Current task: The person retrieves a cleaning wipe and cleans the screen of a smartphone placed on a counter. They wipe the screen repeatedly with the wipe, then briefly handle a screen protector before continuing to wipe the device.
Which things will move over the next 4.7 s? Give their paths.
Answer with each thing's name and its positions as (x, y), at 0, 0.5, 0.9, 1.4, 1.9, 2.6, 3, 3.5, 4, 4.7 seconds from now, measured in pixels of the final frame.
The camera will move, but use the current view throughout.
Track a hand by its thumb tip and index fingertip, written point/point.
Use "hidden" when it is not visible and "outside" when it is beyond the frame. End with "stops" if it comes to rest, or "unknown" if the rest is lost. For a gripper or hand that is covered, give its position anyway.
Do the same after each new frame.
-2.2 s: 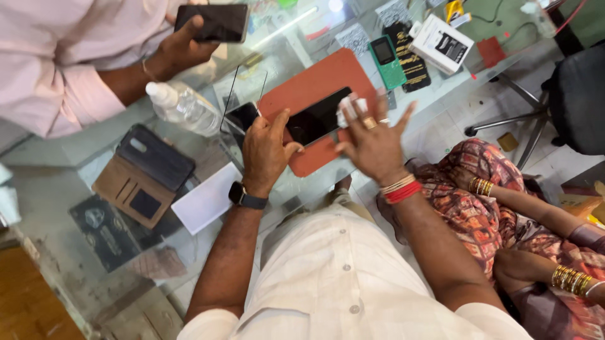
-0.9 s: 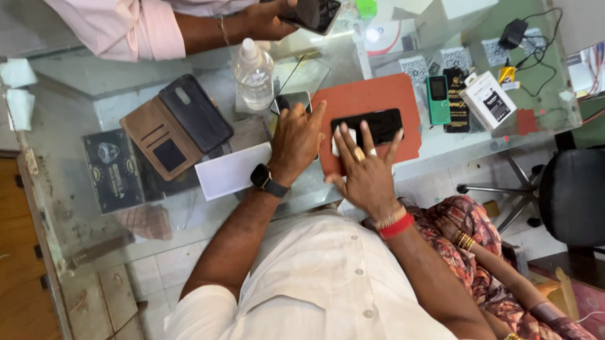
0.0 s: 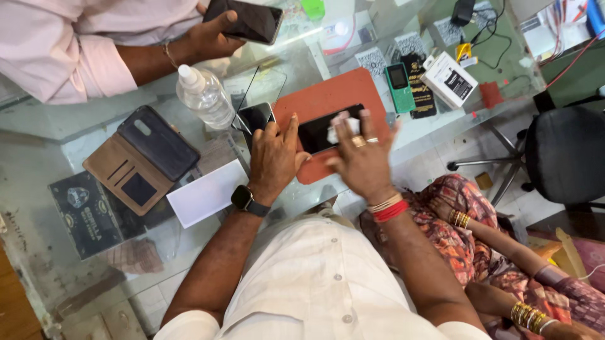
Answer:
small white cleaning wipe: (342, 130) (360, 123) (330, 137) (316, 143) (349, 135) (359, 125) (357, 128) (342, 143) (309, 137) (313, 147)
screen protector in white sleeve: (208, 194) (208, 194) (208, 194) (208, 194) (208, 194) (210, 194) (212, 193) (218, 188) (217, 187) (222, 182)
left hand: (310, 159)/(294, 115) (311, 159)/(293, 113) (306, 157)/(294, 112) (296, 136)/(295, 115) (311, 157)/(308, 114) (243, 162)/(235, 173) (189, 191)/(187, 179) (227, 208)/(208, 170) (227, 207)/(206, 163) (217, 173)/(210, 160)
right hand: (321, 164)/(334, 121) (328, 159)/(344, 114) (307, 173)/(319, 127) (299, 177)/(309, 130) (328, 171)/(343, 129) (331, 155)/(353, 115) (329, 152)/(353, 111) (324, 171)/(342, 123) (296, 176)/(305, 127) (296, 183)/(309, 137)

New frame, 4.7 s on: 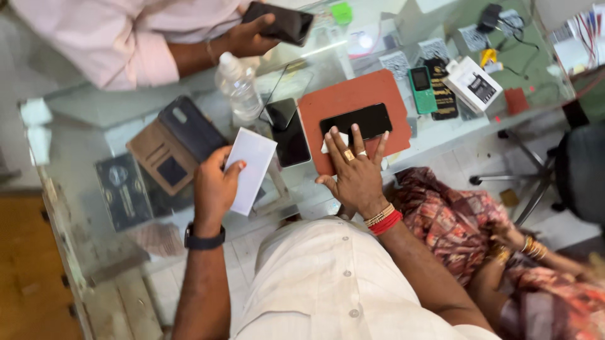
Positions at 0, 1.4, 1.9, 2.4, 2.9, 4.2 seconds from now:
small white cleaning wipe: (334, 143) (384, 122) (358, 123) (332, 131) (336, 129) (337, 134)
left hand: (242, 162)/(237, 150) (239, 159)/(236, 142) (245, 159)/(244, 144) (254, 167)/(254, 149) (247, 169)/(246, 154) (237, 165)/(226, 144)
right hand: (316, 176)/(331, 133) (340, 149)/(368, 114) (327, 148)/(357, 109) (312, 157)/(337, 116) (316, 157)/(336, 118) (318, 164)/(333, 124)

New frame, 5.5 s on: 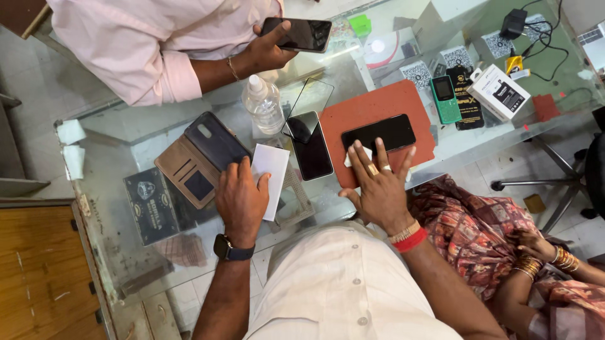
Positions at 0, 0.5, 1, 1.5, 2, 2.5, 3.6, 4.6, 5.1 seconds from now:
small white cleaning wipe: (356, 156) (400, 144) (408, 142) (404, 144) (378, 138) (370, 153) (363, 150) stops
left hand: (270, 176)/(248, 158) (357, 165)/(355, 125) (347, 160)/(349, 122) (346, 157)/(349, 127) (344, 140)/(348, 128) (345, 128)/(349, 128) (349, 129)/(349, 126) (345, 131)/(347, 126) (345, 124)/(350, 120)
right hand: (335, 188)/(351, 143) (372, 173)/(394, 134) (385, 168)/(407, 133) (378, 172)/(400, 135) (352, 174)/(368, 133) (349, 184)/(362, 140) (353, 183)/(354, 139) (354, 183)/(358, 141) unknown

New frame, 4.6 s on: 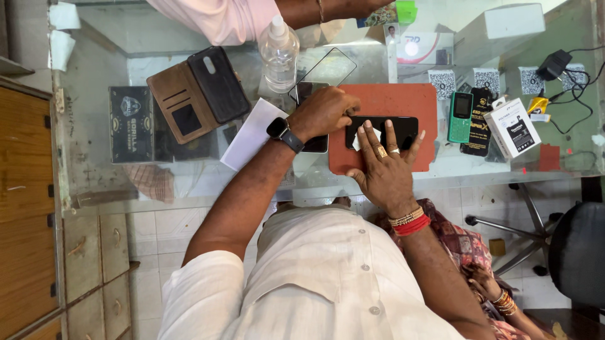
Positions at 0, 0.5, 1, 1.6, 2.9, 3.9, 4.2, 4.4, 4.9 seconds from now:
left hand: (352, 116)/(356, 111) (354, 109)/(361, 106) (353, 109)/(359, 108) (350, 110)/(361, 99) (345, 142)/(350, 124) (346, 149)/(344, 128) (344, 146)/(344, 127) (345, 147)/(343, 130) (345, 156)/(342, 147)

